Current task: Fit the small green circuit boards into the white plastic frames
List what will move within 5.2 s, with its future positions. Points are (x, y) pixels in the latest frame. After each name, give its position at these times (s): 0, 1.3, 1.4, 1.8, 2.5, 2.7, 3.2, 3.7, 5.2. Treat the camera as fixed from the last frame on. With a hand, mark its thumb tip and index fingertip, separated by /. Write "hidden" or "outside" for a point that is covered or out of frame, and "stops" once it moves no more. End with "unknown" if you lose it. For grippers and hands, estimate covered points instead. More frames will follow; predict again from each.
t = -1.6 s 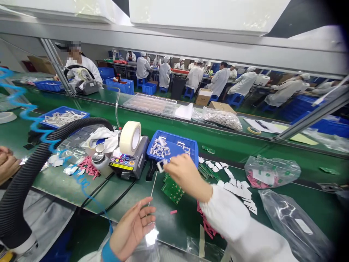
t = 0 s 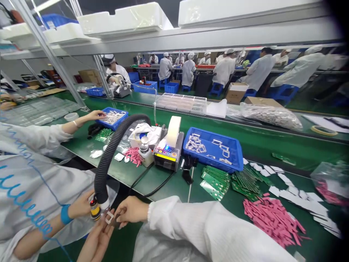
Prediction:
white plastic frame: (109, 218) (203, 230) (203, 230) (204, 227) (181, 205) (192, 209) (188, 212) (204, 229) (184, 203)
dark glass display panel: (115, 221) (209, 212) (209, 212) (209, 210) (188, 197) (199, 202) (205, 207) (209, 210) (196, 199)
left hand: (108, 218)/(107, 204) (199, 227)/(209, 228) (199, 227)/(209, 227) (201, 225)/(210, 225) (175, 196)/(186, 198) (186, 203)/(196, 203) (180, 200)/(196, 208) (201, 229)/(213, 226) (178, 192)/(192, 199)
right hand: (116, 223)/(113, 222) (216, 203)/(215, 209) (214, 202)/(215, 210) (214, 202)/(214, 210) (195, 211)/(194, 213) (199, 207)/(196, 193) (214, 224)/(206, 197) (211, 200)/(212, 206) (201, 207)/(198, 200)

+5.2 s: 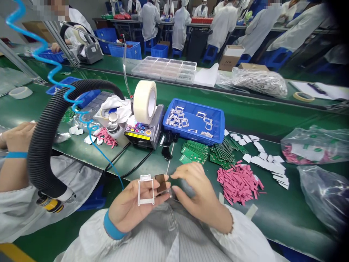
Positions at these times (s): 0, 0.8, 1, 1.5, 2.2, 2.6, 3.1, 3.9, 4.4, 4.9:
white plastic frame: (146, 191) (162, 187) (163, 198) (159, 185) (164, 190) (176, 193) (156, 200) (139, 182) (162, 194) (164, 179)
dark glass display panel: (160, 183) (164, 189) (164, 199) (159, 185) (164, 191) (176, 193) (156, 200) (139, 182) (162, 194) hidden
white backing sheet: hidden hidden hidden hidden (254, 159) (223, 177) (170, 186) (150, 171) (172, 179) (167, 180)
left hand: (139, 179)/(156, 184) (158, 184)/(171, 179) (161, 194)/(176, 194) (151, 181)/(162, 174) (157, 184)/(167, 180) (167, 186)/(181, 184) (148, 195)/(165, 193) (130, 178)/(145, 176) (155, 191)/(170, 189) (160, 180)/(168, 170)
right hand: (170, 187)/(168, 180) (168, 194)/(165, 185) (171, 201)/(166, 193) (192, 190)/(191, 168) (247, 159)/(252, 158) (226, 175)/(216, 161) (178, 186)/(167, 171) (174, 182)/(172, 186) (178, 170)/(169, 177) (171, 186)/(168, 182)

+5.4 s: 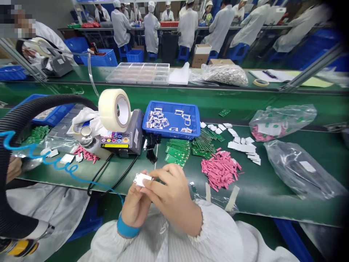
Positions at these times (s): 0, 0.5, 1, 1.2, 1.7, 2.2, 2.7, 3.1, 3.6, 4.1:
white plastic frame: (141, 180) (145, 179) (145, 188) (143, 187) (134, 185) (129, 195) (73, 216) (61, 222) (117, 186) (130, 185)
dark glass display panel: hidden hidden hidden hidden hidden hidden (73, 215) (91, 204) (117, 186) (130, 186)
white backing sheet: (143, 180) (145, 178) (145, 187) (144, 187) (134, 184) hidden hidden hidden hidden hidden
pink rubber strip: hidden (178, 177) (166, 181) (160, 183) (138, 191) (126, 197) hidden hidden hidden hidden
left hand: (142, 180)/(143, 172) (137, 176)/(145, 169) (137, 185)/(149, 176) (138, 186)/(149, 177) (127, 186)/(136, 173) (122, 209)/(125, 195) (72, 219)/(72, 207) (56, 231)/(54, 216) (115, 188)/(114, 181) (126, 187)/(131, 175)
right hand: (140, 184)/(142, 184) (177, 176)/(177, 176) (158, 183)/(155, 187) (150, 187)/(150, 194) (138, 192)/(141, 183) (129, 200)/(128, 192) (128, 156)/(130, 158) (122, 150)/(127, 154) (119, 194)/(127, 196) (134, 179)/(135, 184)

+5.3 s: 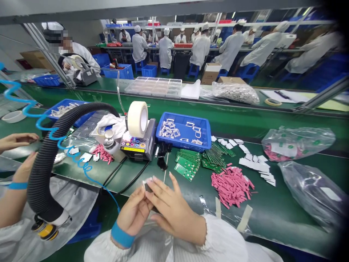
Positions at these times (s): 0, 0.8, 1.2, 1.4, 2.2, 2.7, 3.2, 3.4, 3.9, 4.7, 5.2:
white plastic frame: (148, 185) (155, 199) (154, 199) (154, 201) hidden hidden hidden hidden hidden hidden hidden
small green circuit board: hidden (182, 168) (173, 178) (156, 186) (145, 188) (219, 97) (216, 117) (242, 138) stops
white plastic frame: hidden hidden hidden hidden hidden hidden hidden hidden hidden (148, 195) (140, 202)
left hand: (148, 188)/(149, 184) (149, 195)/(158, 188) (150, 195)/(157, 187) (149, 196)/(156, 185) (149, 194)/(149, 173) (150, 183)/(155, 174) unknown
right hand: (151, 215)/(145, 189) (180, 170)/(182, 166) (178, 170)/(174, 161) (167, 193)/(158, 191) (150, 206)/(151, 197) (219, 123)/(220, 121) (214, 119)/(215, 116) (217, 114)/(215, 115) (152, 154)/(153, 149) (161, 171)/(166, 167) (172, 164)/(171, 158)

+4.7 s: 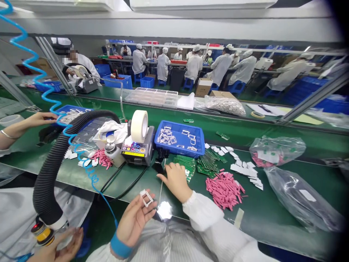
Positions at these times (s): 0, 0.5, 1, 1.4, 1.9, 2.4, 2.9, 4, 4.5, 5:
white plastic frame: (147, 198) (138, 206) (65, 234) (61, 237) (119, 234) (150, 223) (156, 229) (156, 218) (156, 210) (151, 206)
dark glass display panel: hidden hidden hidden (65, 233) (142, 209) (161, 206) (165, 205) (162, 196) (161, 194) (156, 190)
left hand: (145, 196)/(149, 191) (136, 204)/(141, 198) (69, 234)/(71, 223) (60, 234)/(58, 221) (113, 228)/(131, 222) (144, 226)/(160, 219) (156, 227)/(168, 225) (153, 215)/(164, 211) (151, 207)/(162, 203) (146, 205)/(157, 200)
right hand: (159, 175)/(164, 171) (169, 168)/(168, 163) (93, 238)/(84, 226) (51, 246)/(63, 240) (140, 218)/(134, 202) (163, 215)/(162, 200) (172, 199)/(171, 203) (167, 189)/(166, 194) (167, 191)/(167, 198) (163, 200)/(162, 188)

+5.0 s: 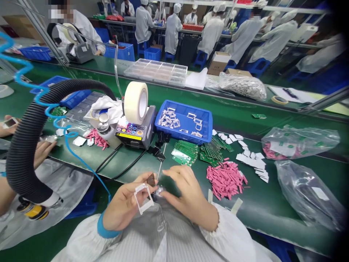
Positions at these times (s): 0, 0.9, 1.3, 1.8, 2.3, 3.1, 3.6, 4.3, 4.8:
white plastic frame: (143, 198) (141, 220) (149, 223) (151, 221) (146, 215) (142, 201) (141, 209) (145, 212) (152, 211)
dark glass display panel: (151, 180) (155, 196) (156, 195) (158, 197) (154, 193) (152, 185) (157, 191) (152, 210) (153, 210)
left hand: (137, 197)/(152, 190) (136, 216)/(154, 214) (144, 228)/(163, 214) (148, 222)/(161, 213) (140, 216)/(151, 205) (137, 195)/(148, 193) (134, 203)/(153, 205) (154, 191)/(161, 211) (157, 193)/(164, 214)
right hand: (160, 188)/(159, 177) (164, 199)/(164, 187) (162, 182)/(162, 188) (160, 185)/(162, 191) (160, 185)/(159, 190) (161, 189)/(160, 192) (166, 211)/(164, 177) (160, 200)/(148, 204) (157, 203)/(149, 208)

